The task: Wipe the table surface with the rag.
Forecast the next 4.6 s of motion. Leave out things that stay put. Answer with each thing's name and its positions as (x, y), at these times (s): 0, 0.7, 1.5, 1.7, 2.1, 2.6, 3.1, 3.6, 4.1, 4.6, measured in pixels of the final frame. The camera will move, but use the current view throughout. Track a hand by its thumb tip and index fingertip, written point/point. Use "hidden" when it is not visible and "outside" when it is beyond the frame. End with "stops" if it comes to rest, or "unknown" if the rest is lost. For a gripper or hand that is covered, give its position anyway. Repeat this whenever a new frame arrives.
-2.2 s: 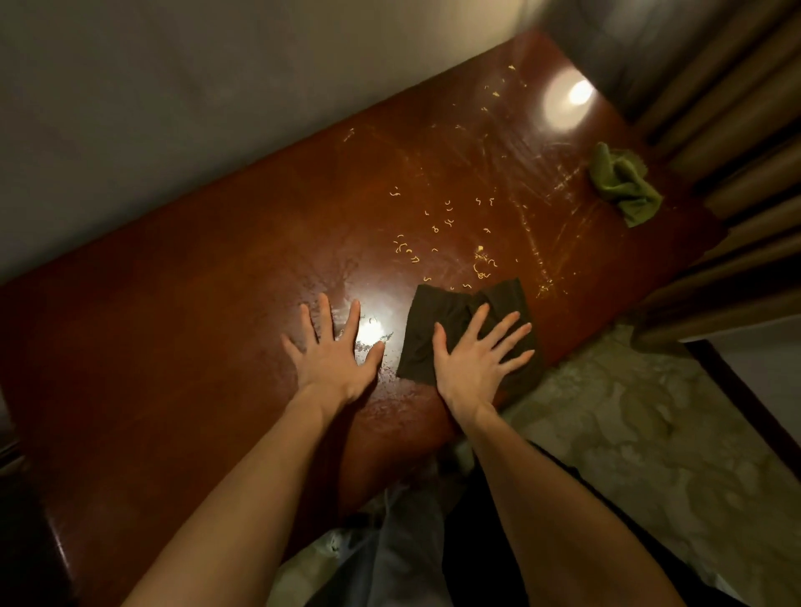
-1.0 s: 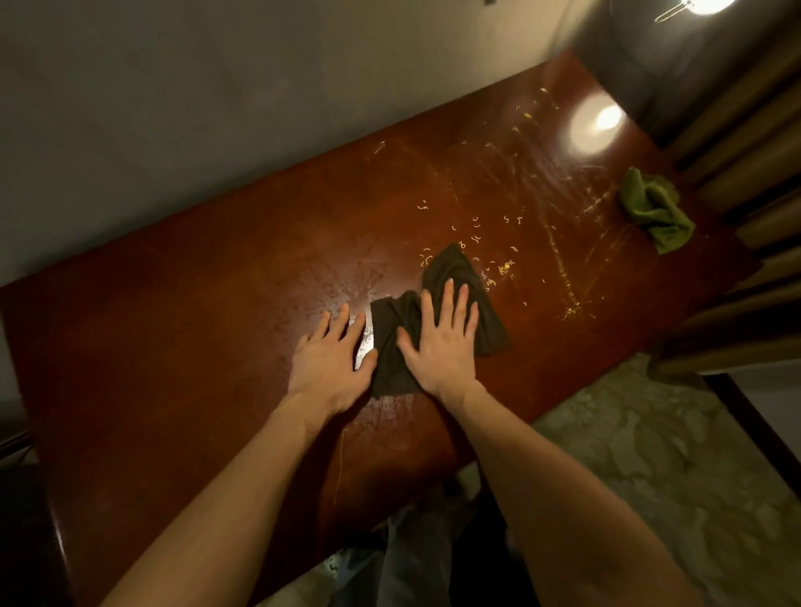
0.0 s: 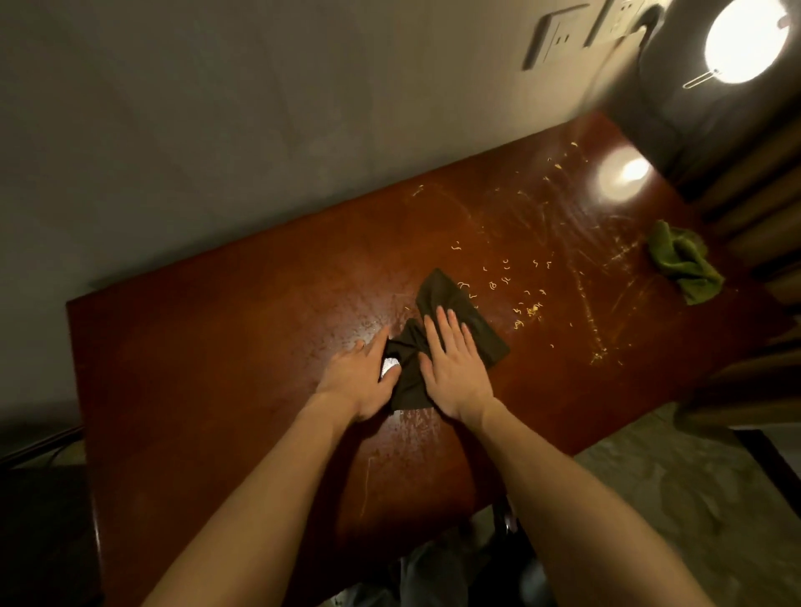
dark olive rag: (441, 340) (383, 384) (423, 390) (392, 438) (322, 394) (412, 355) (382, 316) (404, 326) (356, 348) (397, 295)
left hand: (400, 361)/(386, 321) (345, 351)/(335, 326) (340, 324)/(322, 301) (302, 343)/(296, 321) (267, 375)/(260, 340) (294, 362)/(281, 329) (323, 273)/(314, 256) (321, 279)/(315, 261) (317, 275)/(309, 259) (325, 280)/(308, 260)
right hand: (422, 352)/(433, 317) (355, 403)/(357, 366) (409, 388)/(414, 350) (376, 445)/(378, 402) (293, 404)/(292, 365) (403, 346)/(411, 316) (363, 313)/(363, 282) (404, 323)/(417, 291) (327, 356)/(331, 319) (392, 283)/(407, 258)

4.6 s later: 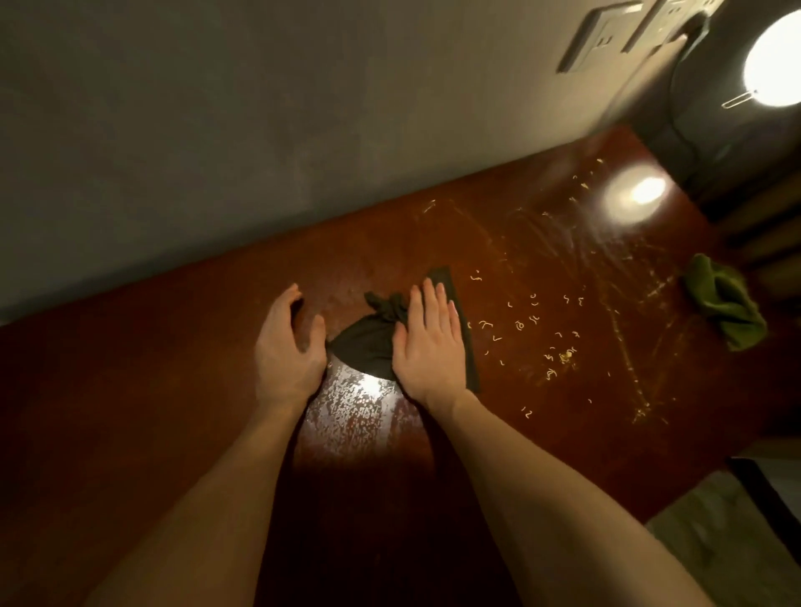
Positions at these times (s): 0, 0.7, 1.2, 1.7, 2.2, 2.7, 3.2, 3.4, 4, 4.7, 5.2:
dark olive rag: (407, 335) (386, 258) (423, 225) (442, 277) (437, 276) (415, 406) (490, 411) (484, 425) (326, 404) (344, 578) (475, 505)
left hand: (318, 317)/(297, 290) (342, 268)/(326, 254) (350, 273)/(333, 248) (352, 273)/(334, 248) (352, 273)/(332, 250) (384, 383)/(387, 342) (418, 415)/(410, 365) (394, 410)/(391, 358) (259, 437)/(241, 392) (274, 452)/(243, 400) (361, 493)/(355, 430)
right hand: (401, 321)/(419, 289) (355, 259)/(362, 226) (416, 210)/(441, 192) (435, 262)/(472, 249) (425, 264)/(458, 247) (394, 427)/(395, 377) (494, 412)/(481, 368) (476, 432)/(471, 383) (305, 404)/(302, 360) outside/(327, 537) (470, 504)/(481, 458)

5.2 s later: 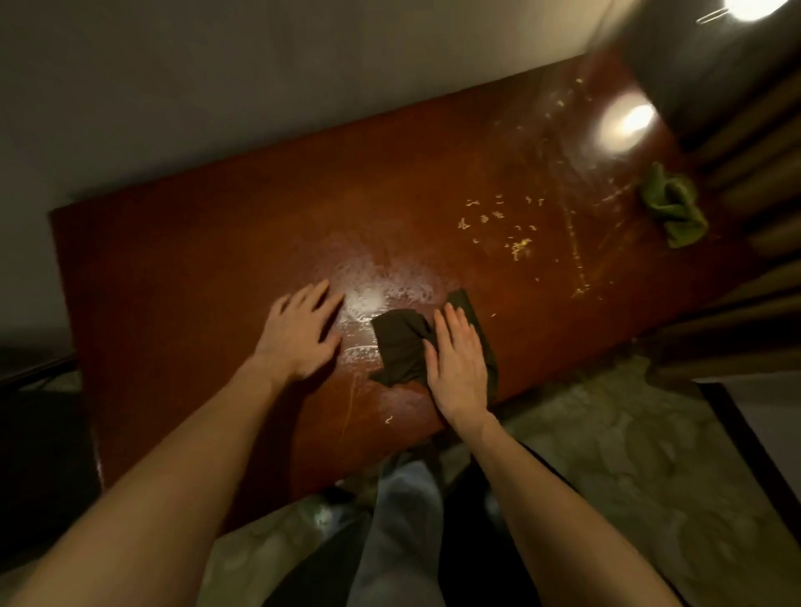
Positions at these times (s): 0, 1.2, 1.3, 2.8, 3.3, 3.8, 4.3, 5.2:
dark olive rag: (433, 345) (298, 396) (312, 422) (482, 353) (494, 315) (510, 300) (521, 287) (547, 278)
left hand: (344, 324)/(341, 284) (270, 314)/(255, 286) (278, 315)/(262, 288) (420, 296)/(411, 266) (418, 285)/(411, 254) (423, 287)/(414, 258) (426, 280)/(410, 249) (425, 273)/(408, 244)
right hand: (428, 342)/(441, 315) (272, 424)/(262, 383) (300, 440)/(277, 397) (495, 359)/(470, 325) (499, 334)/(469, 296) (475, 281)/(515, 278) (496, 285)/(533, 275) (541, 273)/(534, 256)

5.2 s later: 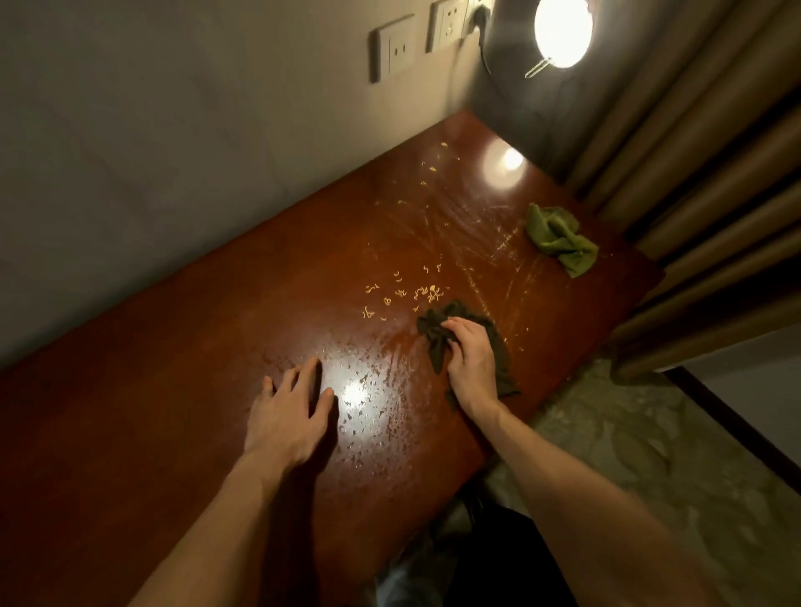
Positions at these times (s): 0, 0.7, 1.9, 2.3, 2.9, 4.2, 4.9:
dark olive rag: (463, 344) (458, 176) (417, 224) (456, 186) (431, 195) (388, 236) (359, 229)
left hand: (332, 384)/(312, 353) (337, 241)/(332, 218) (366, 212)/(357, 199) (366, 212)/(356, 199) (368, 208)/(357, 199) (360, 212)/(349, 198) (306, 242)/(300, 225)
right hand: (455, 341)/(445, 325) (469, 159)/(464, 147) (407, 229)/(402, 208) (460, 173)/(474, 163) (427, 183)/(419, 166) (379, 234)/(359, 216) (344, 222)/(326, 210)

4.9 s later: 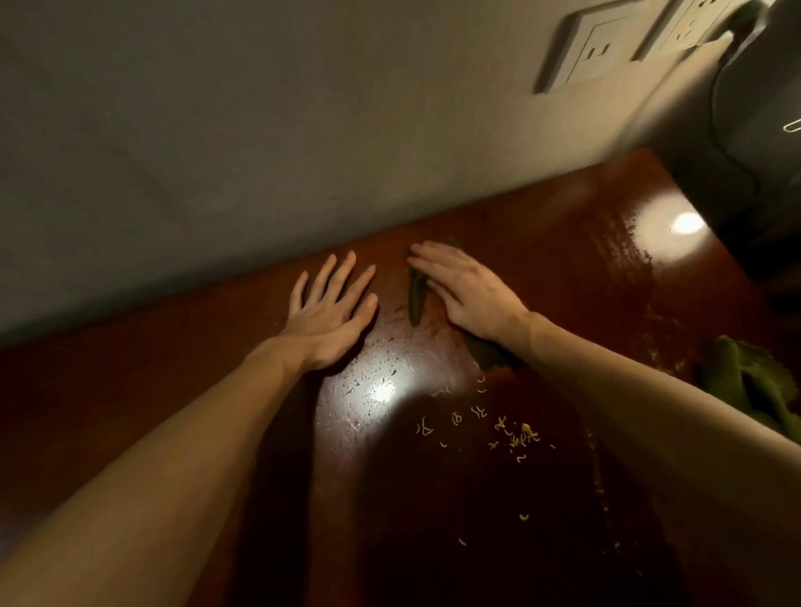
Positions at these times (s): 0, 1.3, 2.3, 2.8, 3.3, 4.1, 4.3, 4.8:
dark olive rag: (448, 294) (455, 318) (643, 293) (657, 330) (673, 373) (643, 352) (615, 295) (642, 186)
crumpled light green cloth: (748, 382) (748, 382) (748, 382) outside (706, 259) (407, 260) stops
left hand: (372, 298)/(373, 265) (368, 291)/(367, 262) (494, 288)/(479, 257) outside (670, 281)/(672, 255) (514, 282)/(526, 249) (551, 259)/(549, 223) (557, 223)/(560, 203)
right hand: (432, 280)/(412, 255) (461, 313)/(411, 298) (652, 302)/(655, 256) unknown

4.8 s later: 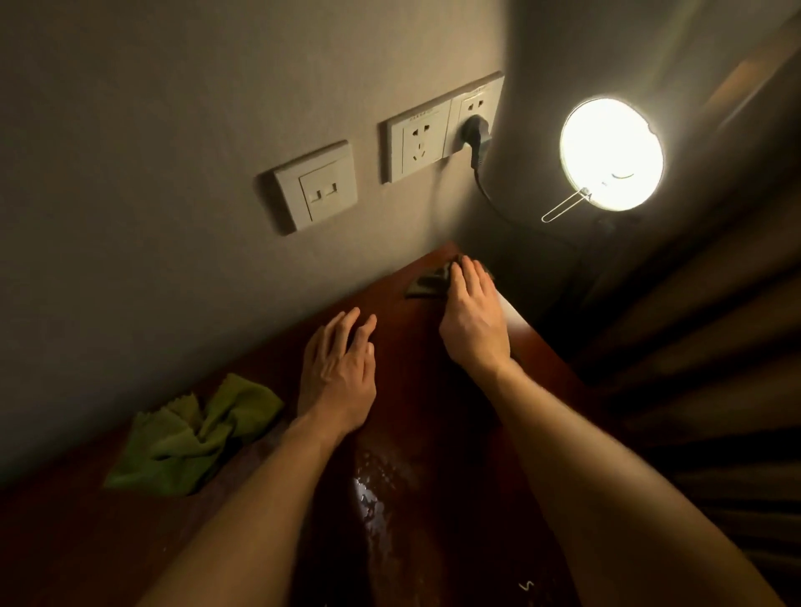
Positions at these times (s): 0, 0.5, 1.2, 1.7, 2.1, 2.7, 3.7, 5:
dark olive rag: (446, 285) (434, 280) (451, 316) (411, 507) (457, 351) (497, 486) (493, 546) (620, 514)
left hand: (365, 345)/(369, 318) (364, 345)/(367, 316) (359, 344)/(357, 307) (392, 364)/(389, 323) (446, 379)/(430, 328) (446, 420)/(427, 347) (445, 422)/(426, 353) (440, 418)/(424, 356)
right hand: (457, 306)/(461, 261) (440, 290)/(439, 254) (459, 320)/(448, 294) (397, 522)/(363, 472) (467, 360)/(450, 328) (509, 503)/(487, 457) (510, 553)/(486, 503) (638, 524)/(619, 479)

